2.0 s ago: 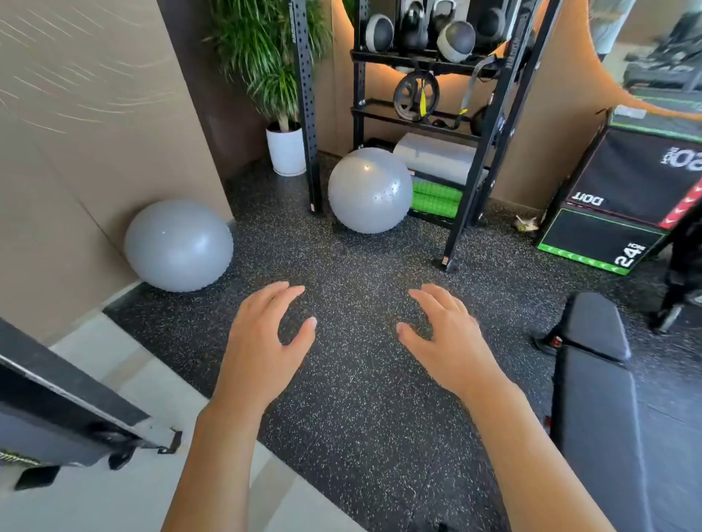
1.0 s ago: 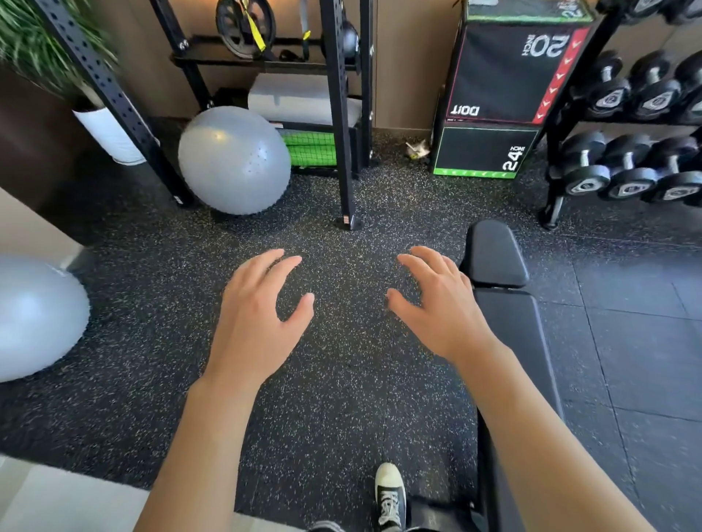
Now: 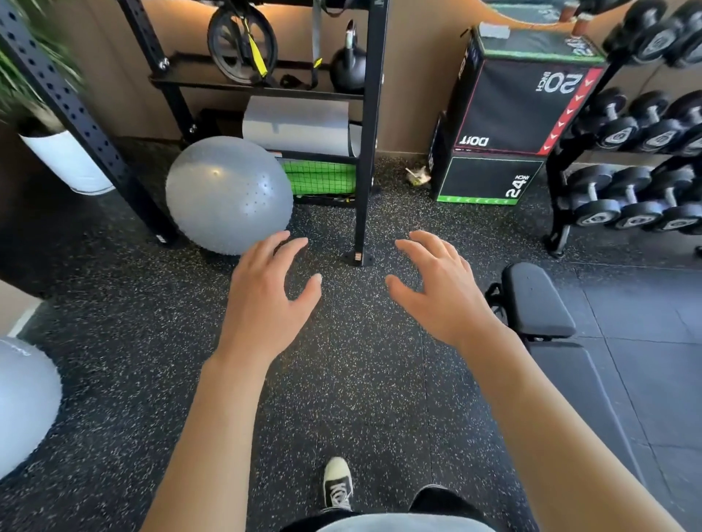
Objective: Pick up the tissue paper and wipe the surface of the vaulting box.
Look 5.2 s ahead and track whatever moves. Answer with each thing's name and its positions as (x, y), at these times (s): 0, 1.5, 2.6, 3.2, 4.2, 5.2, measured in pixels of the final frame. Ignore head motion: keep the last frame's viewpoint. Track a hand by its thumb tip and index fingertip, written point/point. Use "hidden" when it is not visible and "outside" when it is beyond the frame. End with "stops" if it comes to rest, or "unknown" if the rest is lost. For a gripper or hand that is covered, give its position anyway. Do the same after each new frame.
left hand: (315, 274)/(304, 239) (456, 96)/(452, 81) (455, 32)/(455, 22) (502, 15)/(503, 4) outside (493, 36)/(492, 32)
right hand: (389, 275)/(398, 241) (506, 113)/(518, 103) (489, 45)/(501, 40) (533, 28)/(540, 24) (513, 9)/(519, 7) (505, 33)/(503, 33)

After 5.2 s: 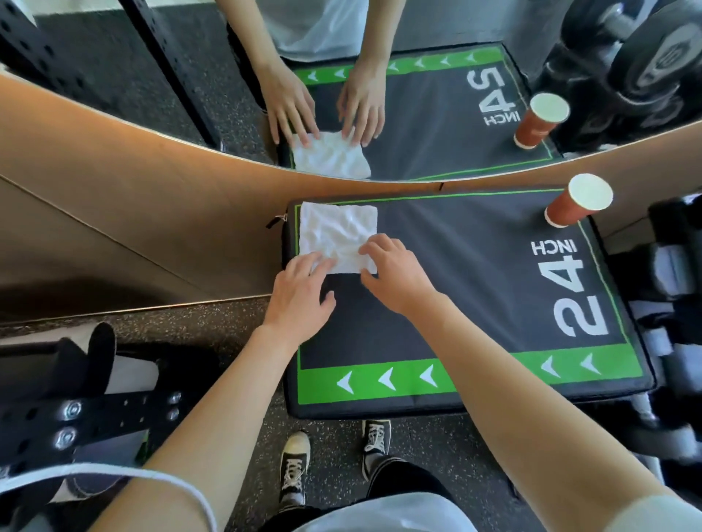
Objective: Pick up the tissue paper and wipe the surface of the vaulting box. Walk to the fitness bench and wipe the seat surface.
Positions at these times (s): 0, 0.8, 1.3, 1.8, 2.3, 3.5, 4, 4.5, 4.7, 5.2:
white tissue paper: (338, 236) (387, 303) (359, 333) (357, 337) (349, 354) outside outside hidden hidden hidden
left hand: (330, 293)/(330, 264) (357, 361)/(367, 331) (319, 384)/(332, 355) (317, 390)/(323, 355) (316, 406)/(314, 370) outside outside unknown
right hand: (365, 272)/(364, 254) (403, 362)/(406, 341) (349, 368)/(366, 324) (347, 373)/(361, 320) (352, 376)/(366, 351) outside outside unknown

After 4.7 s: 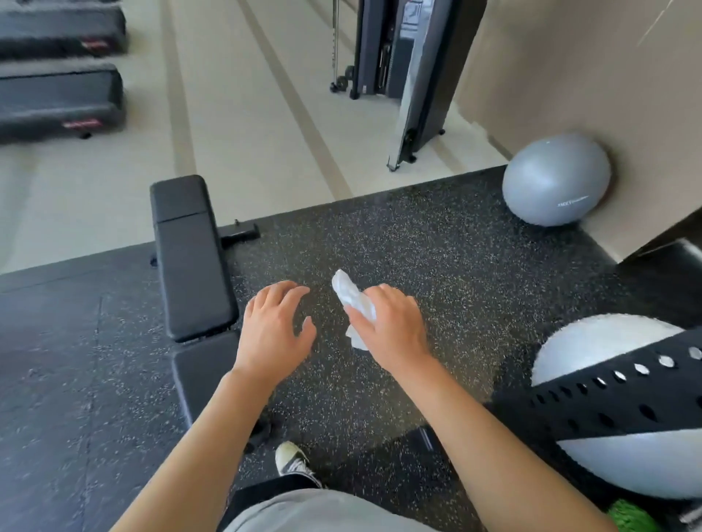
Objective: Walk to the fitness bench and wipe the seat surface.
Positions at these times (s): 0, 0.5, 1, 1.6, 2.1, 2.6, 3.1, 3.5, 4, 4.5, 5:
white tissue paper: (354, 301) (262, 240) (191, 230) (191, 271) (187, 350) (203, 399) (223, 425) (211, 416) (210, 414) (222, 390) (228, 399)
left hand: (308, 318)/(304, 290) (223, 260)/(216, 239) (159, 270)/(139, 257) (183, 327)/(154, 327) (197, 398)/(173, 404) (211, 425)/(193, 432) (215, 443)/(203, 442) (210, 439)/(200, 437) (210, 440)/(201, 437) (210, 422)/(197, 422) (205, 424)/(197, 416)
right hand: (353, 303)/(368, 308) (261, 241)/(279, 246) (188, 228)/(204, 230) (191, 270)/(186, 267) (183, 351)/(177, 353) (202, 400)/(197, 402) (227, 427)/(225, 424) (214, 418)/(210, 416) (213, 414)/(201, 415) (223, 390)/(216, 392) (232, 399)/(225, 400)

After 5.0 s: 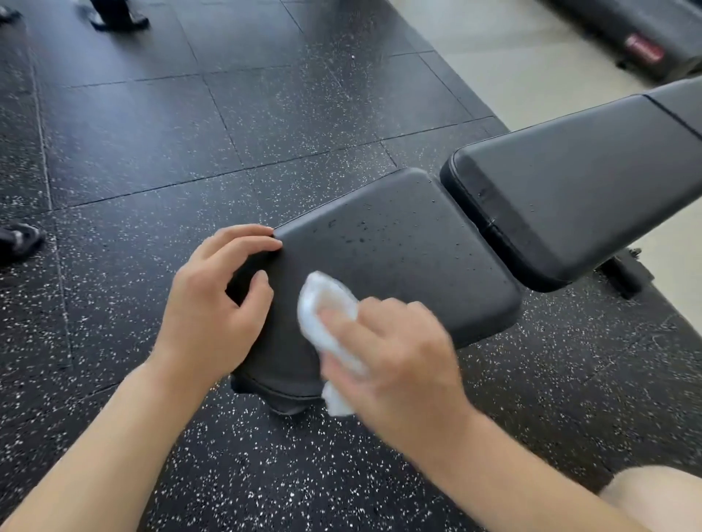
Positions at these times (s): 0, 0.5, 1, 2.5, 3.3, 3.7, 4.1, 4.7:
white tissue paper: (329, 326) (246, 272) (255, 290) (397, 307) (458, 255) (441, 250) (352, 314) (410, 258)
left hand: (258, 275)/(279, 250) (209, 289)/(223, 271) (225, 285)/(239, 260) (338, 286)/(341, 253) (326, 289)/(331, 256) (309, 286)/(312, 244) (304, 283)/(309, 246) (310, 281)/(310, 246)
right hand: (331, 339)/(328, 315) (241, 279)/(252, 272) (250, 303)/(252, 283) (402, 316)/(395, 300) (463, 259)/(456, 223) (449, 261)/(441, 218) (366, 311)/(353, 288) (415, 269)/(407, 232)

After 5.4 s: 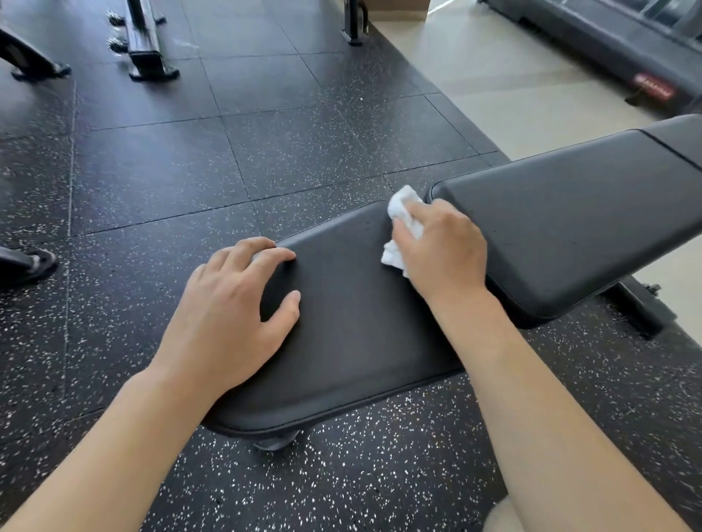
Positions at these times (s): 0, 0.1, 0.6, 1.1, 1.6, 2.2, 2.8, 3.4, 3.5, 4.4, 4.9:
white tissue paper: (404, 220) (344, 227) (366, 221) (409, 216) (448, 264) (418, 224) (389, 204) (395, 213) (343, 231) (301, 292) (270, 230)
left hand: (296, 295)/(289, 261) (289, 290)/(282, 256) (272, 280)/(266, 253) (254, 286)/(248, 253) (267, 292)/(266, 253) (274, 296)/(267, 254) (256, 292)/(252, 261) (234, 289)/(231, 261) (224, 286)/(227, 260) (235, 275)/(223, 273) (227, 263)/(227, 275)
right hand: (400, 210)/(406, 210) (339, 221)/(343, 200) (360, 224)/(366, 193) (408, 208)/(408, 210) (437, 253)/(430, 262) (414, 207)/(416, 234) (393, 198)/(395, 199) (396, 212)/(398, 208) (342, 238)/(342, 212) (314, 302)/(302, 268) (269, 221)/(288, 231)

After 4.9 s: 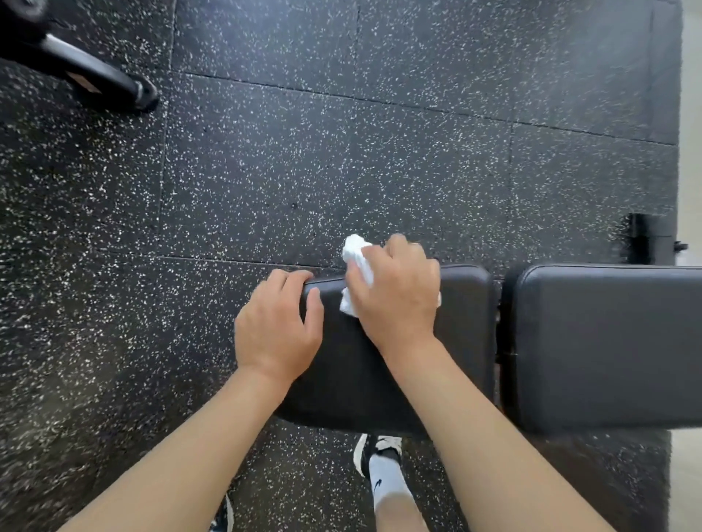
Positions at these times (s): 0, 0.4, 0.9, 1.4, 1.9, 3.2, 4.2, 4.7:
white tissue paper: (356, 265) (411, 259) (318, 274) (379, 268) (359, 269) (344, 343) (490, 271) (493, 363)
left hand: (310, 288)/(306, 281) (301, 291)/(305, 276) (300, 293)/(304, 281) (302, 292)/(306, 277) (283, 311)/(271, 293) (301, 347)/(256, 301) (445, 284)/(434, 263) (453, 294)/(441, 260)
right hand: (359, 259)/(371, 271) (408, 245)/(430, 264) (319, 262)/(334, 275) (380, 256)/(398, 269) (344, 253)/(372, 268) (354, 352)/(346, 327) (487, 277)/(498, 264) (492, 365)/(500, 353)

